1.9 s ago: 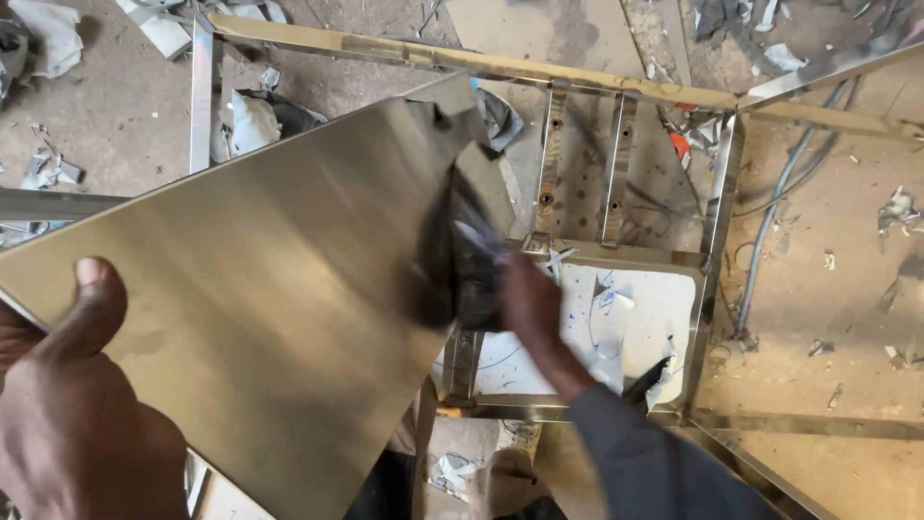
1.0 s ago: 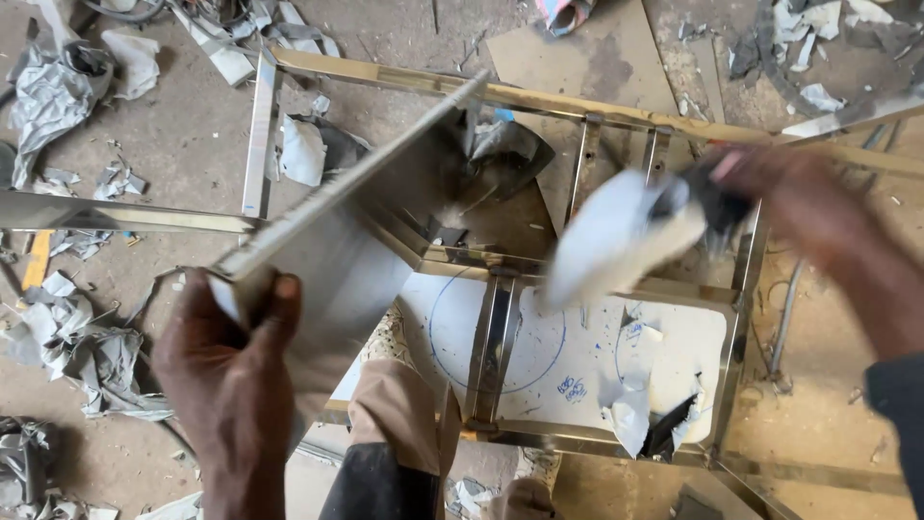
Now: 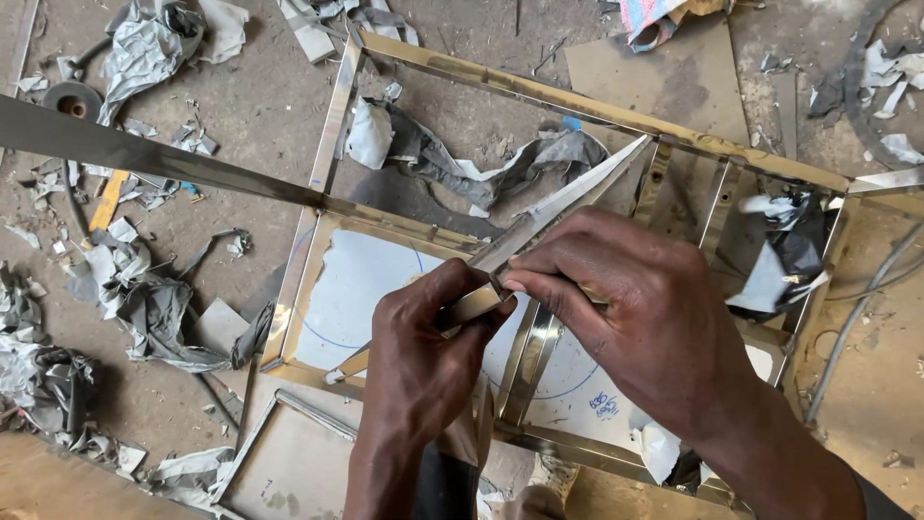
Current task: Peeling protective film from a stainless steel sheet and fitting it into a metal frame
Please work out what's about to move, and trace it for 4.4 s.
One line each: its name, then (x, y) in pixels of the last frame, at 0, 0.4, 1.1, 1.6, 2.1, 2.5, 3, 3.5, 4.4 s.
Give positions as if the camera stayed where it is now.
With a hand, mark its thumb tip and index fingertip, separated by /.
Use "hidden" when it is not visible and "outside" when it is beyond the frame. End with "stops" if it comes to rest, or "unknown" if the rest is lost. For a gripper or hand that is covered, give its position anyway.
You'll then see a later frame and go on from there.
stainless steel sheet panel: (527, 238) (536, 242) (534, 235) (520, 248) (507, 226) (514, 208) (475, 199) (470, 197) (466, 183)
narrow white film strip: hidden hidden hidden (634, 167) (917, 124) hidden hidden hidden hidden
left hand: (509, 305)/(497, 305) (512, 309)/(504, 304) (473, 296)/(437, 314) (474, 301)/(457, 307) (433, 292)/(417, 273) (439, 263)/(411, 261) (414, 250)/(389, 241) (406, 248)/(379, 239) (387, 231)/(362, 220)
right hand: (516, 291)/(517, 266) (520, 294)/(514, 264) (782, 205)/(768, 190) (560, 218)/(563, 216) outside (649, 188)/(643, 174) (605, 162)/(604, 164) (604, 162)/(605, 166) (596, 151)/(594, 153)

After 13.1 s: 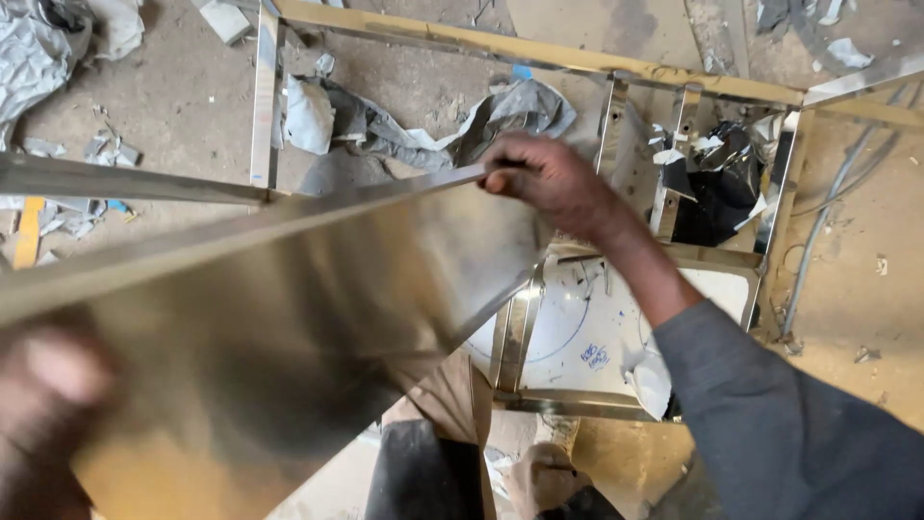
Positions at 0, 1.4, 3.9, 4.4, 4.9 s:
stainless steel sheet panel: (289, 325) (395, 276) hidden hidden (407, 274)
left hand: (98, 352)/(95, 349) (299, 272)/(292, 263) unknown
right hand: (487, 182)/(492, 190) (617, 396)/(611, 382) (603, 364)/(608, 350) (610, 362)/(615, 352) (622, 367)/(625, 361)

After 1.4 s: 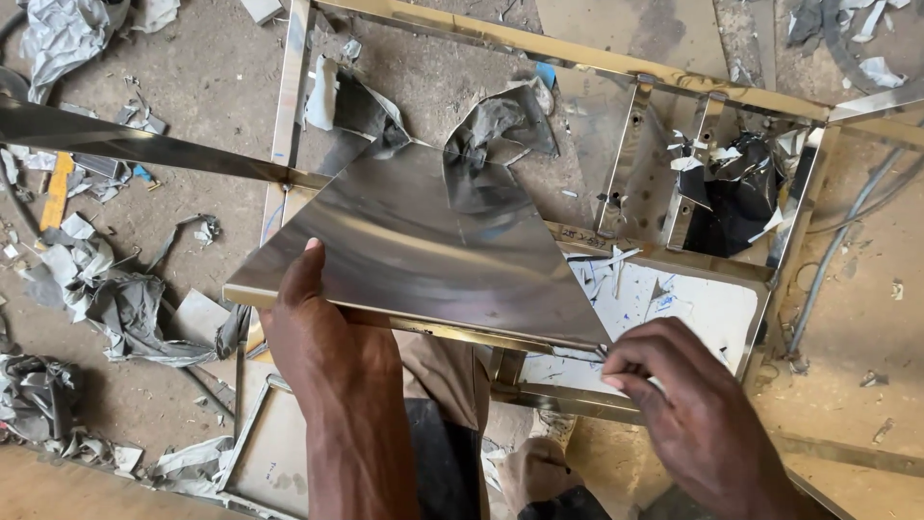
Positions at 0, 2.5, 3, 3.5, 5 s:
small white film scrap: (580, 352) (584, 341) (582, 342) (589, 343) (625, 321)
right hand: (614, 387)/(610, 372) (604, 356)/(610, 342) (611, 353)/(616, 343) (622, 359)/(626, 353) (625, 344)/(614, 327)

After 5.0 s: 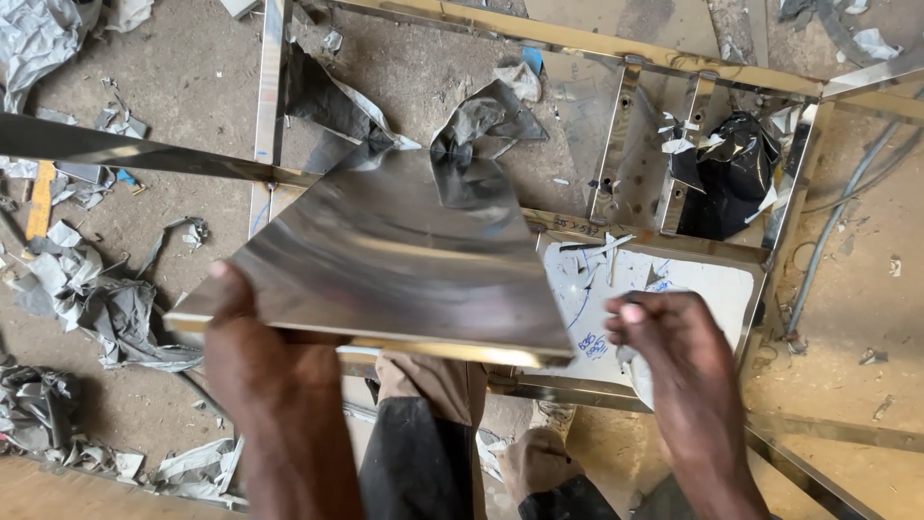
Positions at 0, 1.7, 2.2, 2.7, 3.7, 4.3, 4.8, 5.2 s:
stainless steel sheet panel: (387, 263) hidden hidden (361, 361) (342, 332) (380, 316) (380, 329) (384, 325)
small white film scrap: (612, 312) hidden (519, 316) (520, 306) (522, 290) (533, 354) (579, 339) hidden
right hand: (612, 337)/(602, 319) (525, 302)/(524, 299) (530, 293)/(525, 292) (530, 289)/(533, 290) (514, 270)/(518, 265) (543, 346)/(547, 338) (567, 339)/(564, 330) (575, 338)/(568, 332)

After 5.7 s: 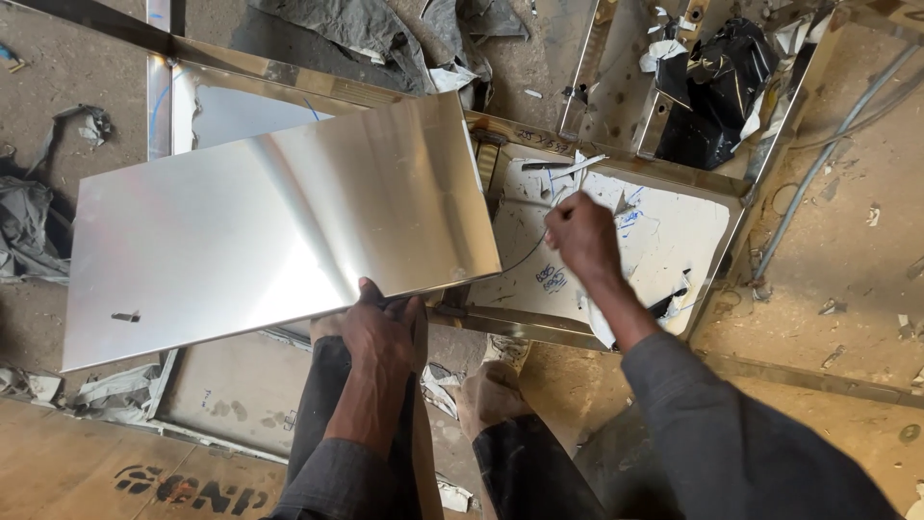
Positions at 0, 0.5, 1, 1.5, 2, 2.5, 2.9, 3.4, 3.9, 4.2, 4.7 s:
stainless steel sheet panel: (286, 228) (280, 224) (284, 193) (284, 199) (285, 188) (278, 201) (277, 199) (267, 196) (272, 198) (266, 198) (266, 184)
thin black film strip: (528, 253) (513, 191) (513, 191) (513, 191) (513, 191) hidden hidden hidden hidden hidden hidden
left hand: (365, 277)/(376, 295) (341, 267)/(358, 291) (298, 268)/(324, 289) (299, 273)/(322, 291) (299, 276)/(324, 288) (296, 276)/(326, 286) (298, 282)/(328, 288) (291, 283)/(322, 283) (298, 289)/(327, 283) (295, 291)/(322, 284) (307, 272)/(334, 277)
right hand: (549, 221)/(545, 225) (649, 85)/(646, 68) (483, 281)/(470, 261) (451, 289)/(449, 276) (463, 264)/(465, 259) (709, 59)/(711, 54) (465, 55)/(468, 49) (390, 42)/(390, 35) (380, 49)/(385, 38) (410, 34)/(407, 38) (492, 125)/(468, 109)

